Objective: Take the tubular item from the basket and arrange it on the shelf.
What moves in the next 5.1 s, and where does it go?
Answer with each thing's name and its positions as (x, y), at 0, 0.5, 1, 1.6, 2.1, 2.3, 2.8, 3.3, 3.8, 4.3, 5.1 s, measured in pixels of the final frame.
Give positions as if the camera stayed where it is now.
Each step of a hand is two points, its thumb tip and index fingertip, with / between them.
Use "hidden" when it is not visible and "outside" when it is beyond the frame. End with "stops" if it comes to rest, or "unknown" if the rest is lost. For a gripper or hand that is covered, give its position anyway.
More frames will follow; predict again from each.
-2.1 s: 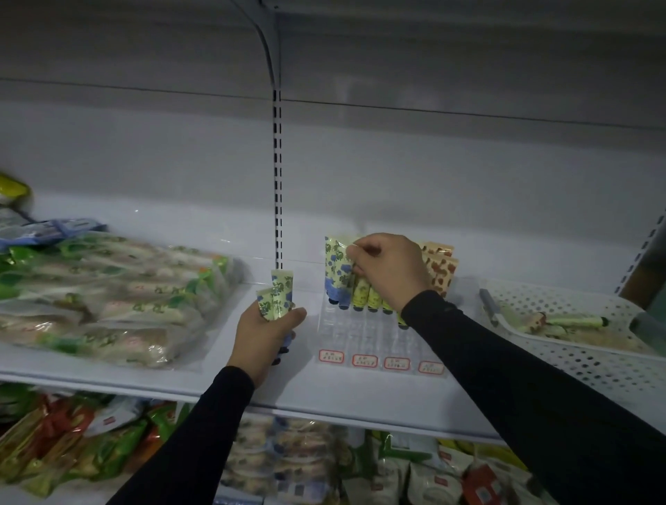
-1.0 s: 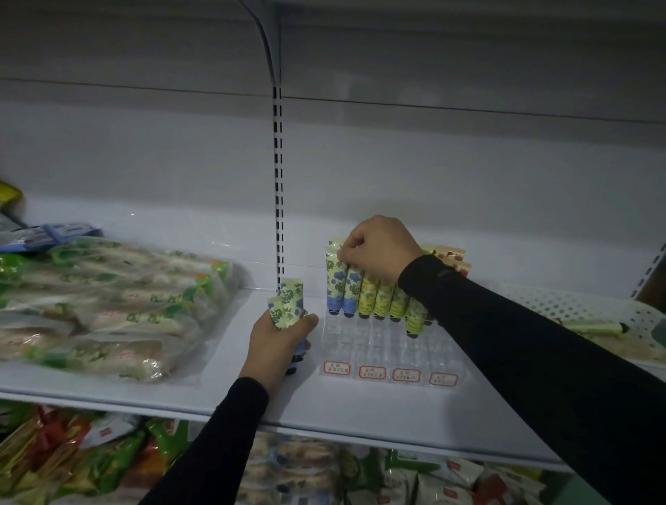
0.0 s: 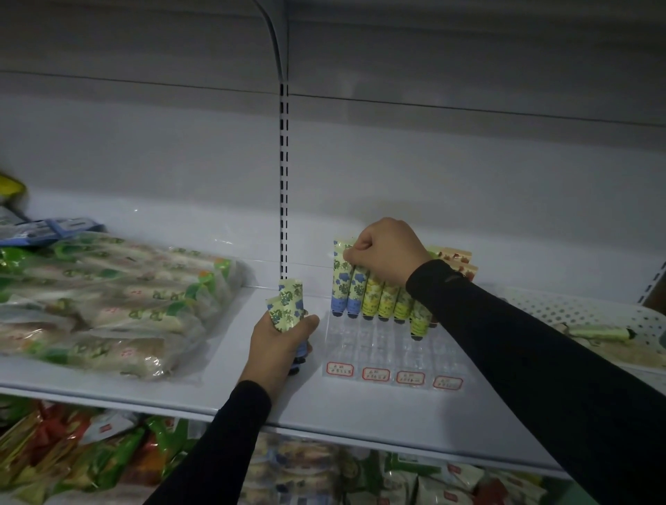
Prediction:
green tube with blueberry print: (292, 305) (292, 306) (331, 319) (364, 312) (378, 291) (372, 288) (362, 293) stops
green tube with blueberry print: (281, 325) (282, 323) (311, 336) (313, 349) (285, 338) (288, 339) (289, 340) (289, 341) (290, 341) (291, 342) (294, 336)
left hand: (314, 319)/(297, 325) (316, 318)/(297, 325) (357, 332)/(337, 338) (361, 337)/(345, 327) (299, 328)/(297, 325) (300, 324)/(301, 326) (300, 325)/(302, 329) (301, 325)/(305, 323) (302, 326)/(305, 327) (304, 327)/(305, 333) (310, 321)/(303, 327)
right hand: (351, 251)/(374, 258) (345, 232)/(369, 255) (349, 281)/(347, 289) (395, 294)/(391, 301) (400, 258)/(398, 268) (389, 251)/(387, 263) (373, 263)/(374, 275) (365, 267)/(371, 280) (362, 266)/(375, 280) (361, 267)/(379, 287) (376, 269)/(381, 287)

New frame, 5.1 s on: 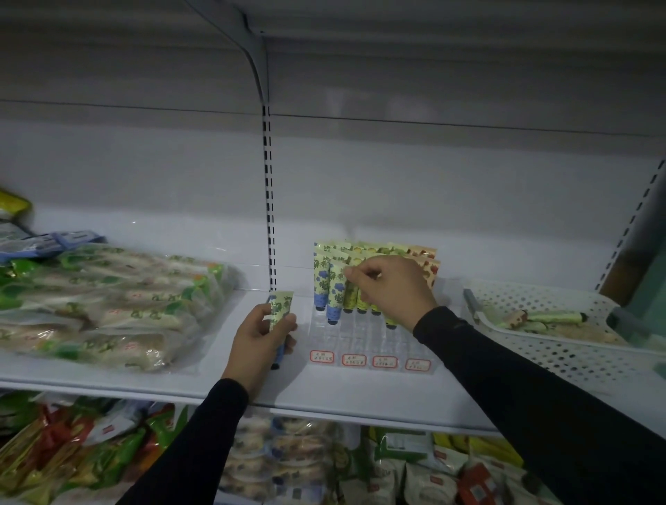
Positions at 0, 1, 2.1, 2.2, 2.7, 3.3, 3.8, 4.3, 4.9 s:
green tube with blueberry print: (337, 292) (321, 291) stops
green tube with blueberry print: (279, 327) (324, 319) (337, 296) (336, 296) (336, 297) (336, 297) (335, 297) (339, 293) (339, 293)
left hand: (293, 313)/(288, 320) (320, 326)/(327, 328) (301, 357)/(289, 346) (301, 358)/(289, 345) (301, 359)/(287, 347) (302, 358)/(287, 352) (302, 359)/(287, 350) (302, 358)/(288, 349) (316, 296)/(302, 282)
right hand: (348, 265)/(353, 281) (338, 279)/(338, 287) (331, 263)/(335, 275) (331, 262)/(334, 276) (330, 263)/(336, 277) (327, 263)/(330, 276) (325, 263)/(337, 278) (349, 259)/(361, 272) (347, 262)/(362, 283)

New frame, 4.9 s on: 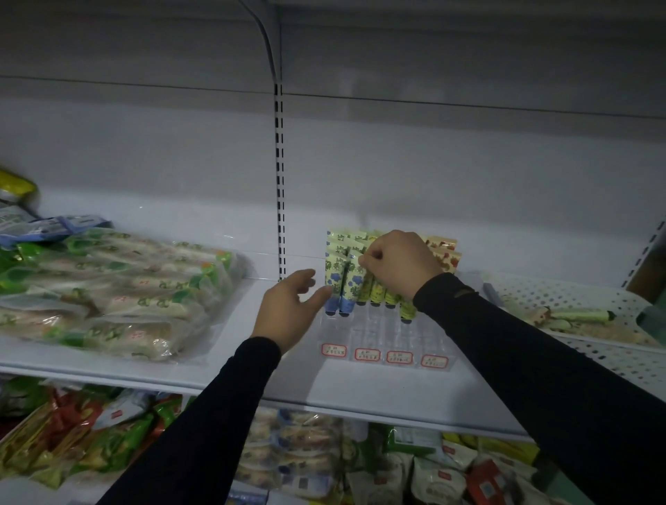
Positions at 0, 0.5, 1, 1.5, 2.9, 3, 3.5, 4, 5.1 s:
lime green patterned tube: (582, 315) (582, 315) (582, 315) (582, 315) (582, 315) (582, 315) (574, 315) (566, 314) (563, 284)
left hand: (328, 287)/(314, 272) (334, 293)/(326, 292) (335, 293)/(327, 292) (334, 293)/(326, 295) (351, 274)/(337, 254) (386, 274)/(369, 248) (568, 295)/(536, 265) (579, 326)/(553, 299) (576, 290)/(572, 274)
right hand: (362, 252)/(378, 275) (357, 254)/(365, 267) (352, 256)/(357, 263) (353, 253)/(376, 272) (418, 268)/(418, 248) (451, 278)/(450, 252) (613, 303)/(608, 289) (586, 337)/(582, 321) (584, 336)/(574, 328)

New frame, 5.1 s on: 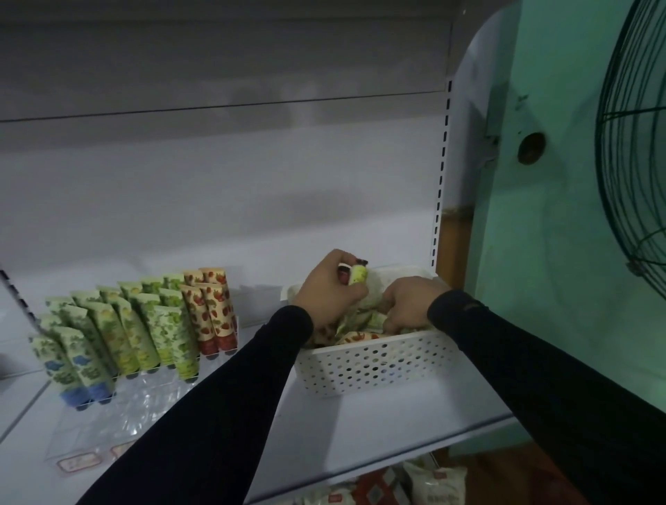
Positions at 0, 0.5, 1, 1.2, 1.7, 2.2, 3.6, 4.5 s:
peach tube with red print: hidden (392, 254) hidden (52, 444) hidden outside (32, 424) outside
lime green patterned tube: hidden (386, 265) (299, 310) (244, 344) (139, 451) (162, 470) (142, 457) (147, 442)
lime green patterned tube: (356, 279) (336, 282) (288, 331) (221, 364) (90, 470) (116, 484) (101, 468) (110, 448)
peach tube with red print: (341, 279) (335, 308) (312, 347) (250, 387) hidden hidden hidden hidden
left hand: (362, 285)/(358, 268) (325, 255)/(319, 252) (287, 268)/(297, 272) (234, 291)/(236, 292) (163, 386)/(153, 352) (186, 404)/(176, 384) (151, 404)/(132, 397) (159, 388)/(142, 369)
right hand: (384, 327)/(381, 318) (396, 250)/(394, 249) (294, 282)/(287, 280) (277, 287)/(276, 258) (186, 325)/(197, 315) (189, 317)/(204, 338) (212, 302)/(221, 319) (191, 307)/(200, 325)

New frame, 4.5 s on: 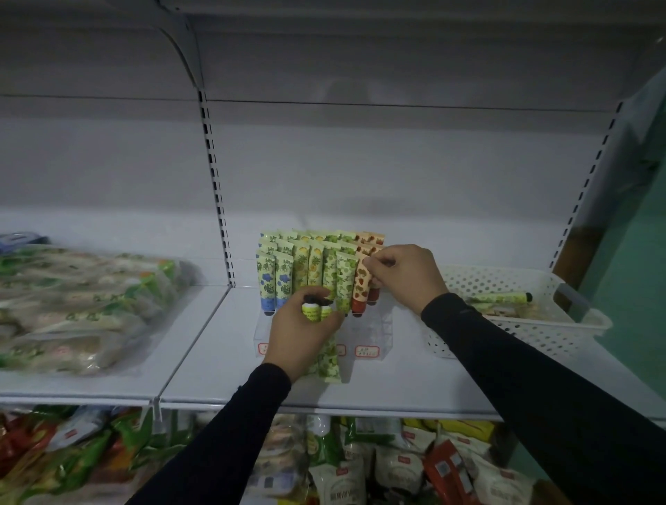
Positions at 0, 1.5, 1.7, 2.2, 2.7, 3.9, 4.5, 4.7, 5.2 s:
lime green patterned tube: (329, 345) (335, 317) (336, 317) (341, 309) (360, 279) (381, 280) (391, 273) (389, 274) (377, 285)
lime green patterned tube: (311, 339) (324, 318) (324, 318) (322, 322) (322, 342) (330, 349) (320, 346) (308, 341) (305, 340)
left hand: (340, 310)/(330, 294) (354, 293)/(347, 243) (358, 290)/(343, 237) (340, 263)/(323, 267) (335, 285)/(335, 295) (365, 303)/(363, 301) (348, 311)/(348, 299) (329, 309)/(332, 297) (322, 309)/(327, 297)
right hand: (367, 258)/(369, 273) (361, 257)/(365, 271) (361, 254)/(379, 282) (346, 325)/(362, 332) (388, 260)/(383, 271) (389, 245)/(389, 251) (405, 239)/(403, 252) (403, 243)/(399, 263) (383, 257)/(384, 267)

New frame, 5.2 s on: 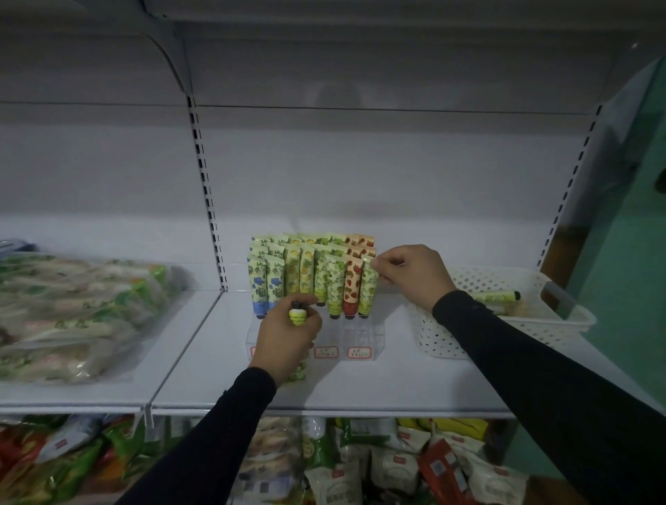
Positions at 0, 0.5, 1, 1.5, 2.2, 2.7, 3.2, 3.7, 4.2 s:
lime green patterned tube: (367, 286) (367, 287) (368, 288) (369, 291) (369, 291) (369, 291) (369, 291) (367, 288) (374, 272)
lime green patterned tube: (298, 343) (301, 342) (302, 343) (303, 343) (295, 347) (302, 357) (300, 350) (290, 351) (280, 349)
peach tube with red print: hidden hidden hidden (321, 345) (346, 295) (352, 288) (342, 279) (329, 285) (309, 278)
left hand: (314, 311)/(318, 299) (318, 312)/(322, 300) (319, 312)/(323, 301) (321, 306)/(317, 283) (326, 300)/(322, 298) (343, 318)/(336, 314) (335, 308)/(330, 307) (319, 311)/(317, 311) (304, 305)/(302, 303)
right hand: (374, 259)/(375, 269) (371, 257)/(376, 273) (368, 259)/(375, 274) (377, 261)/(381, 281) (367, 278)/(365, 284) (368, 267)/(361, 269) (384, 251)/(380, 263) (376, 259)/(374, 268) (391, 238)/(386, 248)

